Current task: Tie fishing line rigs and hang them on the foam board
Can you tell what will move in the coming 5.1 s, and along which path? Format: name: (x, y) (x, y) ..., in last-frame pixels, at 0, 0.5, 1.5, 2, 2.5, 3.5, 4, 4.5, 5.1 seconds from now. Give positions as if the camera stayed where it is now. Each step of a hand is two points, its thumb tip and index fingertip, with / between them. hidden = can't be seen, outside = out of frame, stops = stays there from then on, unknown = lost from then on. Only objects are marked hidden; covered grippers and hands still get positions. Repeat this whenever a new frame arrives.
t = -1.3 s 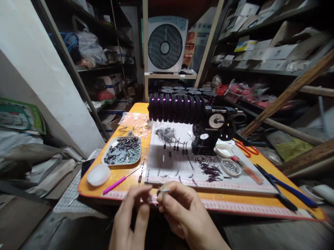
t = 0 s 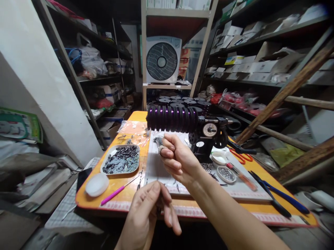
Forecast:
fishing line rig with black sinker: (159, 205) (159, 206) (150, 203) hidden hidden (153, 197) stops
fishing line rig with black sinker: (162, 155) (162, 155) (162, 155) (166, 162) (173, 169) (167, 239) (169, 240) (168, 236) (178, 207)
left hand: (158, 184)/(168, 204) (158, 186)/(171, 203) (144, 186)/(154, 184) (153, 189)/(151, 188) (176, 177)/(178, 162) unknown
right hand: (164, 136)/(171, 149) (164, 136)/(171, 149) (175, 142)/(169, 140) (169, 143)/(167, 156) (176, 150)/(172, 166) (171, 159)/(169, 172) (172, 159)/(169, 172) (173, 158)/(171, 171) (180, 151)/(169, 166)

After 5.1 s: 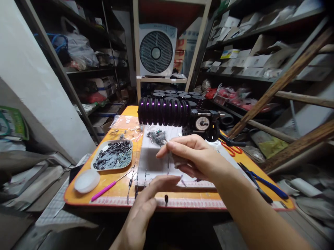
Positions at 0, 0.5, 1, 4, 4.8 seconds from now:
fishing line rig with black sinker: (166, 199) (157, 166) (160, 167) (151, 232) (149, 232)
left hand: (158, 192)/(174, 182) (155, 153)/(166, 158) (162, 158)/(162, 178) unknown
right hand: (169, 144)/(158, 159) (170, 134)/(156, 137) (164, 131)/(169, 144) (153, 207)/(149, 220) (155, 196)/(146, 203)

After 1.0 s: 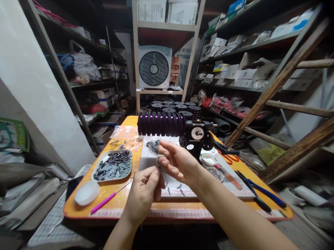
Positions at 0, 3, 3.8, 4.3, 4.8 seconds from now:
fishing line rig with black sinker: (158, 177) (150, 243) (149, 243) (148, 244) (153, 207)
right hand: (162, 142)/(166, 155) (152, 217)/(148, 230) (154, 206)/(145, 214) (152, 205)/(148, 215) (152, 214)/(152, 214)

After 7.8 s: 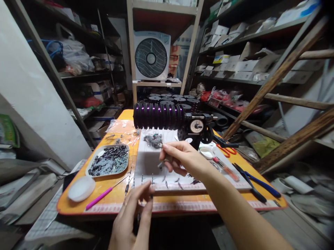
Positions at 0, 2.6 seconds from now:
fishing line rig with black sinker: (140, 215) (152, 197)
left hand: (150, 201)/(147, 184) (154, 225)/(181, 233)
right hand: (163, 146)/(161, 161) (168, 154)/(162, 169)

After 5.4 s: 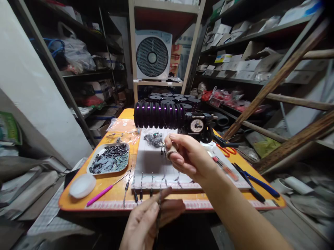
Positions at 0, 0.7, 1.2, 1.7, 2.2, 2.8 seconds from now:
fishing line rig with black sinker: (158, 214) (160, 183) (160, 202) (164, 213) (159, 208) (156, 208)
right hand: (169, 136)/(167, 147) (171, 134)/(163, 144) (165, 134)/(170, 146) (165, 134)/(169, 147) (167, 134)/(169, 147) (165, 142)/(161, 138)

